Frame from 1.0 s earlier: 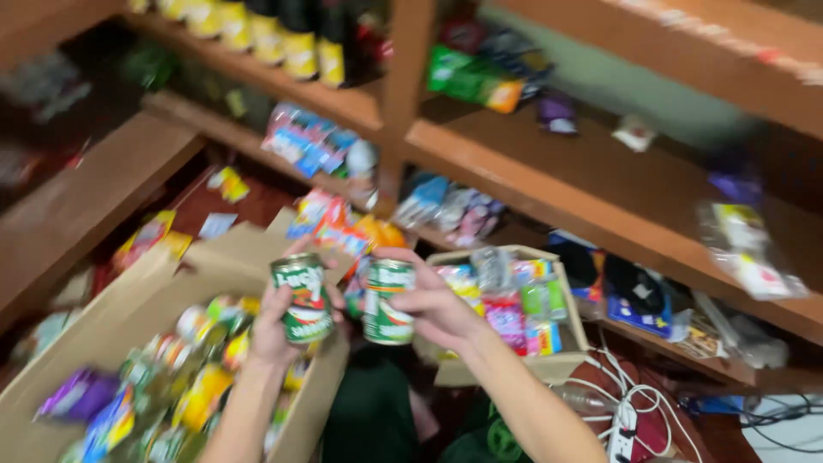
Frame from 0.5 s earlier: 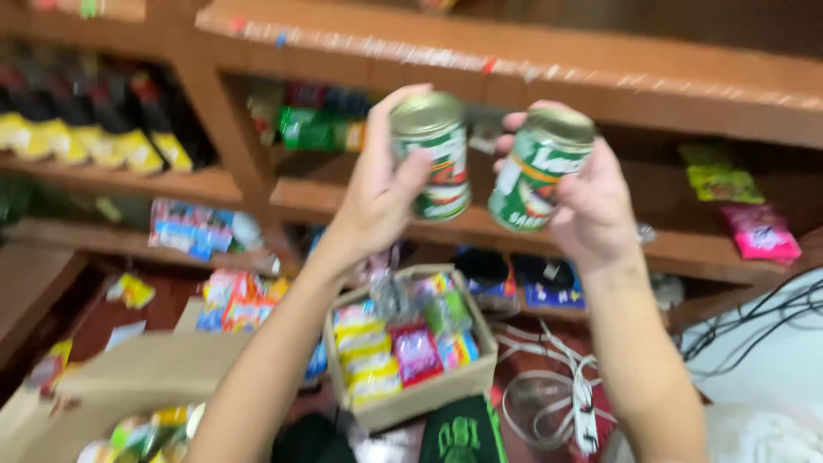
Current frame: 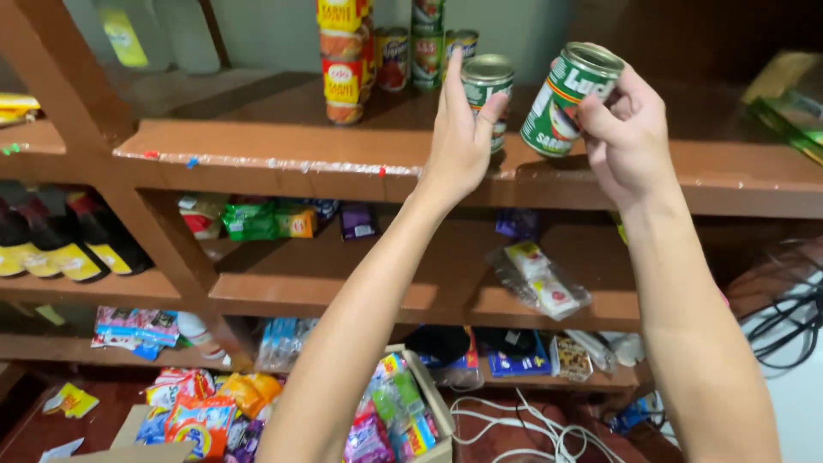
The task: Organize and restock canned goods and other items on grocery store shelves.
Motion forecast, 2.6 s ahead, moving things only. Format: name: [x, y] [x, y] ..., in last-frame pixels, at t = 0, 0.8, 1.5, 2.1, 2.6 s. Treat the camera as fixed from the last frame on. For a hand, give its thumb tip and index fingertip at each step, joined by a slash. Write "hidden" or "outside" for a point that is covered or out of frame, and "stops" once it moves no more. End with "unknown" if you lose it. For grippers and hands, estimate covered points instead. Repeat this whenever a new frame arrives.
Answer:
green Lucky sardine can: [486, 103] [476, 126] [453, 125] [453, 114] [462, 114]
green Lucky sardine can: [570, 100] [521, 111] [480, 93] [473, 80] [471, 72]
left hand: [502, 95]/[458, 45] [493, 144]/[448, 99] [468, 140]/[435, 132] [470, 135]/[439, 131] [477, 136]/[441, 134]
right hand: [582, 99]/[580, 57] [516, 124]/[520, 86] [482, 103]/[481, 82] [477, 106]/[485, 86] [477, 99]/[487, 76]

